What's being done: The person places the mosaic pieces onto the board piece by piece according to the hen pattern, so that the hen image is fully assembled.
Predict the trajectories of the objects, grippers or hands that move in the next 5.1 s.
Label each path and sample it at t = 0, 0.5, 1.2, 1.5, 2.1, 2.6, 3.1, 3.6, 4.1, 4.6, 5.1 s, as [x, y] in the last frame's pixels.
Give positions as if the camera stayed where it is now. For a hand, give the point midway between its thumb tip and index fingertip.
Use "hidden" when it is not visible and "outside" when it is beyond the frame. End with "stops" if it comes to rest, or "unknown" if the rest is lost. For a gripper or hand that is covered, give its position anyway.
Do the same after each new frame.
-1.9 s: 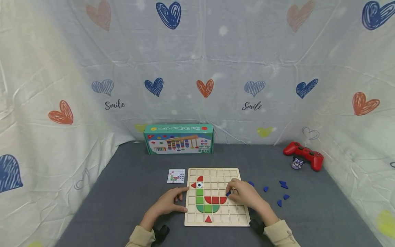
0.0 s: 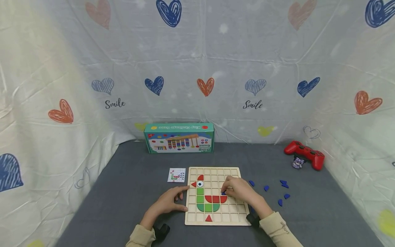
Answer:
small blue mosaic piece: hidden hidden [254, 211] [254, 211] [253, 209] [251, 203] [241, 191] [235, 186] [230, 185] stops
right hand: [222, 192] [230, 191] [241, 200] [247, 206] [251, 211] [249, 206] [239, 194] [233, 189] [228, 187] [229, 188] [231, 187]

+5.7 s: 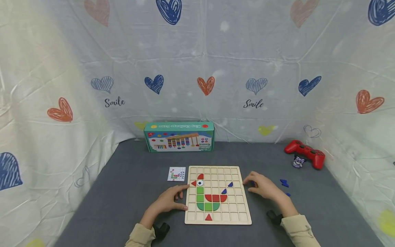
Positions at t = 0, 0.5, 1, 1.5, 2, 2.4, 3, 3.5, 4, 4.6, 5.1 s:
small blue mosaic piece: [252, 183] [252, 183] [252, 183] [253, 183] [246, 185] [239, 185] [233, 189] [232, 192] stops
right hand: [244, 188] [249, 185] [251, 186] [250, 189] [244, 187] [238, 187] [230, 191] [229, 194] [230, 194] [237, 194] [250, 194]

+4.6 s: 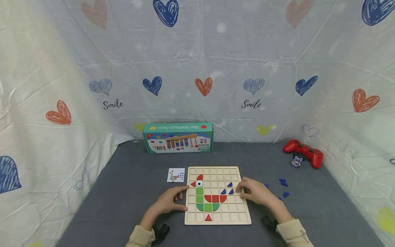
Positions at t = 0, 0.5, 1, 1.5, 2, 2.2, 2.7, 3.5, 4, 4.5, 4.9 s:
small blue mosaic piece: [267, 185] [267, 185] [267, 185] [266, 186] [263, 186] [261, 188] [252, 188] [239, 193] [233, 199] stops
right hand: [237, 194] [249, 194] [261, 191] [263, 189] [260, 189] [259, 188] [250, 188] [237, 195] [230, 201] stops

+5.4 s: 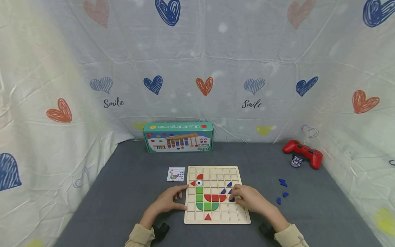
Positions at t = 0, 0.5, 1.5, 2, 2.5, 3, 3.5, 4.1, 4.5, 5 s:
small blue mosaic piece: [281, 180] [281, 180] [281, 180] [281, 180] [281, 180] [274, 180] [268, 180] [254, 181] [246, 180] [239, 182]
right hand: [231, 200] [239, 199] [270, 187] [278, 182] [279, 181] [273, 182] [266, 183] [253, 182] [244, 182] [237, 184]

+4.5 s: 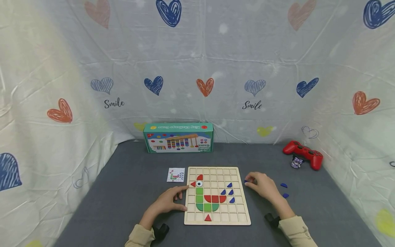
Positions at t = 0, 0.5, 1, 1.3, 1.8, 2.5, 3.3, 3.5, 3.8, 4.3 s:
small blue mosaic piece: [246, 181] [239, 183] [237, 184] stops
right hand: [245, 183] [238, 185] [235, 185] [234, 185] [233, 186] [245, 186] [268, 187] [272, 187] [277, 188] [281, 189]

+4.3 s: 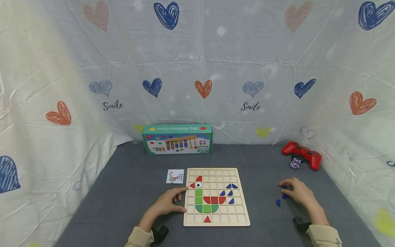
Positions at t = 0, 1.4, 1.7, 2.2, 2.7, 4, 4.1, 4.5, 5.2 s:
small blue mosaic piece: [283, 186] [274, 185] [267, 186] [256, 187] [247, 190] [236, 193] stops
right hand: [280, 189] [273, 188] [266, 189] [255, 188] [245, 191] [236, 194] [236, 194] [244, 193] [263, 198]

